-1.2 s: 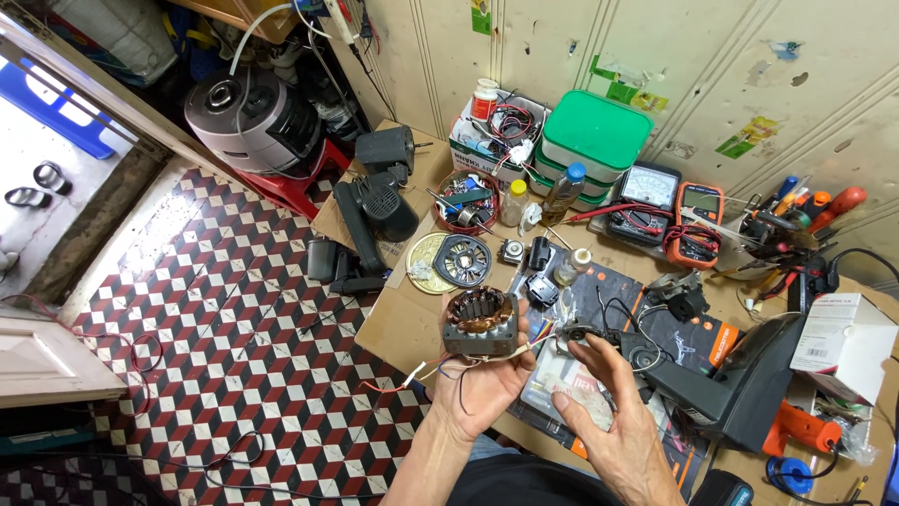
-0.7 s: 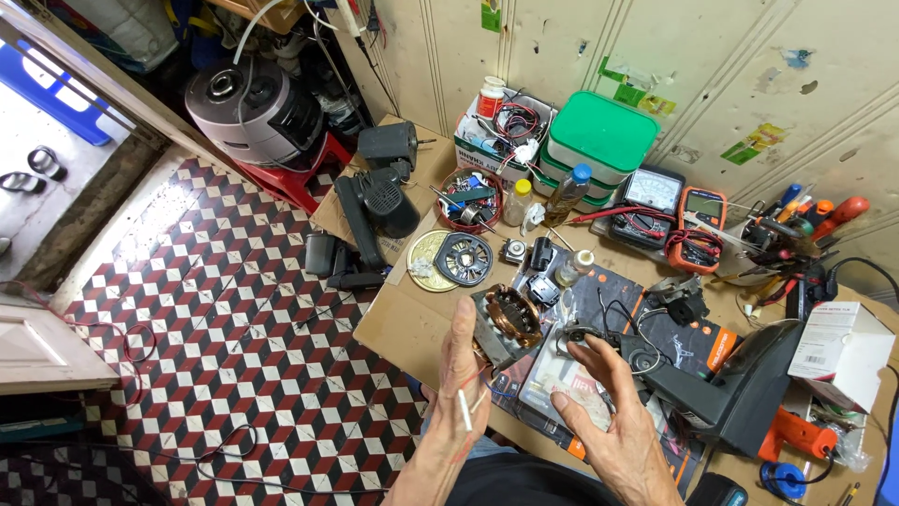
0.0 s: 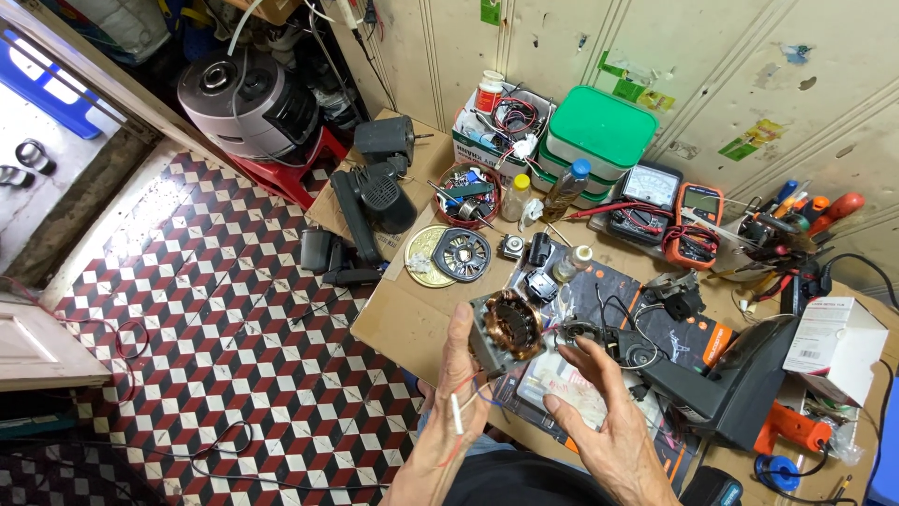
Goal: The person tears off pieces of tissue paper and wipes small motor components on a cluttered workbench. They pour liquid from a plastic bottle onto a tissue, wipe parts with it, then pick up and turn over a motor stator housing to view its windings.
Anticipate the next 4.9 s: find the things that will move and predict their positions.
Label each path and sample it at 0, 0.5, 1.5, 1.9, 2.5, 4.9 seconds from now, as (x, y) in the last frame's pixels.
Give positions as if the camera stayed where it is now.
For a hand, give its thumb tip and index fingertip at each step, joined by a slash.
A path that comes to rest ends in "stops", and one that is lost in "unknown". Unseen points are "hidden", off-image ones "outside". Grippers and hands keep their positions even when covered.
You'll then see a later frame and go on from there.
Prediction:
motor stator with copper windings: (506, 330) (462, 355) (459, 349) (460, 342) (442, 343) (586, 104)
left hand: (457, 323)/(502, 321) (413, 307)/(518, 325) (422, 300)/(515, 326) (426, 299)/(511, 317) (407, 333)/(440, 331) (574, 144)/(569, 95)
right hand: (551, 399)/(579, 342) (555, 404)/(581, 342) (547, 407)/(574, 345) (546, 408)/(573, 345) (548, 392)/(571, 346) (518, 389)/(538, 373)

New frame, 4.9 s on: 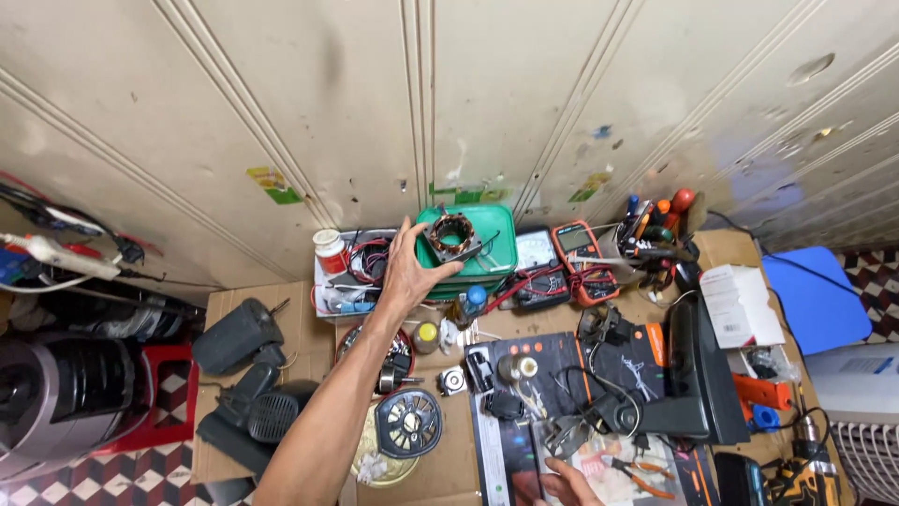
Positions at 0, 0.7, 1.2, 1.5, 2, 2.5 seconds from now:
small silver motor part with round top: (452, 379) (452, 379) (452, 379) (452, 379) (453, 383) (467, 446)
left hand: (459, 269)/(422, 221) (375, 365)/(428, 348) (431, 406)/(445, 405) (467, 421)/(459, 391) (449, 397)/(440, 371) (483, 460)/(452, 425)
right hand: (543, 499)/(545, 463) (536, 477)/(518, 448) (526, 467)/(511, 472) (567, 502)/(561, 466) (610, 464)/(601, 427) (573, 474)/(558, 440)

